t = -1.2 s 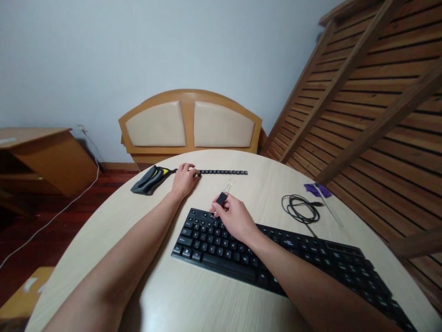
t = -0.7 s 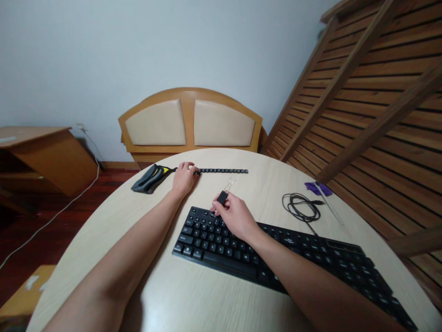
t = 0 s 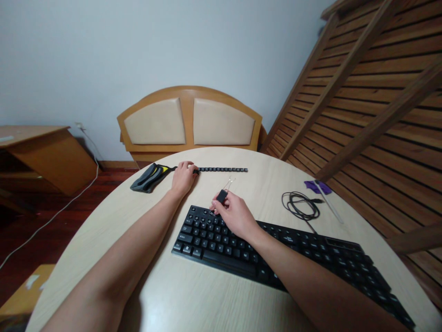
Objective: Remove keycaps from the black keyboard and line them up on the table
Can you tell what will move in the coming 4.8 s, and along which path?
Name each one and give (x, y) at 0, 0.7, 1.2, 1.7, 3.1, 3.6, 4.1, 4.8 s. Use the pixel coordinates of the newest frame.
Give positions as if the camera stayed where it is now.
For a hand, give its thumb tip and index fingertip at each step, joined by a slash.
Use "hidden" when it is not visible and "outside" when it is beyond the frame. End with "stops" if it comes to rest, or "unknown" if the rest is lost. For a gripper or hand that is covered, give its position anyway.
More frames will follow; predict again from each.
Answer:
black wire keycap puller: (222, 196) (221, 197) (215, 200) (208, 202) (198, 205) (196, 208) (192, 211) (189, 214)
left hand: (196, 174)/(199, 170) (208, 213)/(214, 208) (204, 220)/(211, 211) (203, 211)/(209, 206) (202, 211)/(201, 209) (202, 213)/(200, 213) (198, 212)/(200, 212) (198, 207)/(201, 217)
right hand: (213, 202)/(212, 202) (213, 202)/(212, 203) (207, 207)/(206, 208) (205, 212)/(203, 215) (214, 216)/(212, 218) (211, 229)/(211, 223) (211, 230)/(211, 225) (211, 230)/(211, 228)

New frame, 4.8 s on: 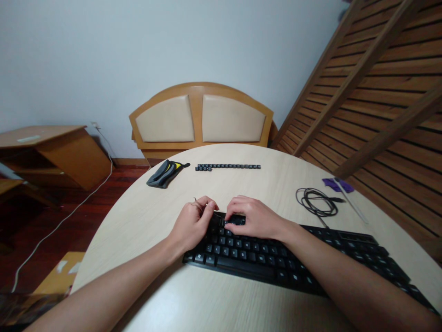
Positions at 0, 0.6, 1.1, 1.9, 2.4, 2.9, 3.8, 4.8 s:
black keycap: hidden hidden hidden (222, 221) (224, 219) (228, 202) (215, 170) (214, 168)
left hand: (215, 203)/(218, 213) (220, 206)/(218, 217) (222, 211)/(224, 217) (219, 207)/(222, 213) (210, 197)/(214, 207) (212, 196)/(217, 205) (215, 201)/(220, 210) (215, 201)/(220, 209)
right hand: (228, 226)/(228, 224) (228, 226)/(228, 224) (228, 227)/(228, 224) (227, 227)/(226, 224) (227, 227)/(230, 226) (231, 206)/(230, 204) (216, 171)/(217, 170) (214, 170)/(214, 167)

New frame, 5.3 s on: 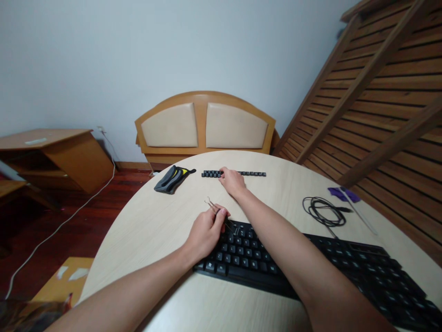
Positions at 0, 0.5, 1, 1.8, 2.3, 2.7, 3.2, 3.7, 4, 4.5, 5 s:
black keycap: hidden hidden hidden hidden hidden hidden (238, 231) (242, 226) (242, 213) (225, 170) (224, 176)
left hand: (225, 209)/(229, 217) (226, 210)/(229, 218) (229, 216)/(230, 218) (228, 212)/(227, 219) (230, 214)/(232, 220) (232, 218)/(234, 224) (225, 210)/(229, 218) (221, 204)/(225, 212) (223, 205)/(227, 212) stops
right hand: (221, 178)/(220, 171) (241, 214)/(237, 213) (247, 262)/(236, 225) (243, 237)/(237, 233) (242, 236)/(236, 232) (242, 236)/(235, 232) (241, 236)/(236, 233) (245, 230)/(239, 227) (245, 214)/(241, 212) (226, 171)/(225, 170) (225, 177)/(224, 175)

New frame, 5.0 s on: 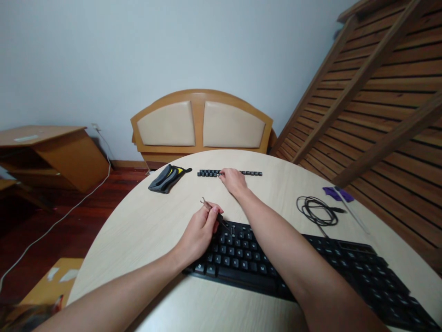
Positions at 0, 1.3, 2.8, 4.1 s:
left hand: (218, 206)/(223, 213) (218, 206)/(223, 213) (222, 211)/(225, 220) (222, 213)/(226, 225)
right hand: (221, 176)/(220, 174) (220, 176)/(219, 173) (237, 250)/(231, 228) (239, 238)/(235, 234)

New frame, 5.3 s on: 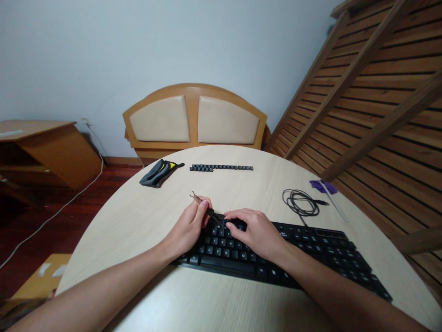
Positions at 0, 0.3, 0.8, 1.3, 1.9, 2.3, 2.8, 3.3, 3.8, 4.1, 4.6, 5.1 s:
black keycap: (225, 220) (228, 218) (226, 195) (217, 165) (216, 169) stops
right hand: (229, 225)/(224, 221) (230, 221)/(226, 218) (229, 198)/(226, 196) (217, 165)/(217, 165) (217, 171)/(216, 169) (217, 171)/(215, 168) (216, 171)/(215, 169) (216, 171)/(215, 169) (216, 171)/(215, 167) (221, 180)/(218, 166) (236, 239)/(227, 216) (229, 252)/(221, 219)

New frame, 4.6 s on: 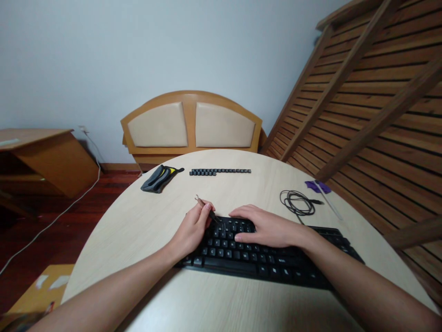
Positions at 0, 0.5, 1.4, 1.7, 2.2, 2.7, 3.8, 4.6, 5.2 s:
black keycap: hidden hidden hidden hidden hidden hidden (227, 224) (230, 217) (224, 173)
left hand: (211, 203)/(215, 212) (215, 208)/(218, 217) (212, 207)/(216, 217) (213, 209)/(217, 218) (214, 209)/(217, 219) (215, 210)/(219, 220) (214, 210)/(217, 220) (210, 205)/(215, 214) (210, 205)/(216, 212)
right hand: (237, 239)/(228, 218) (231, 252)/(222, 221) (230, 239)/(226, 229) (233, 231)/(226, 228) (233, 232)/(225, 228) (232, 232)/(225, 228) (230, 232)/(225, 229) (234, 219)/(230, 217) (226, 174)/(224, 172)

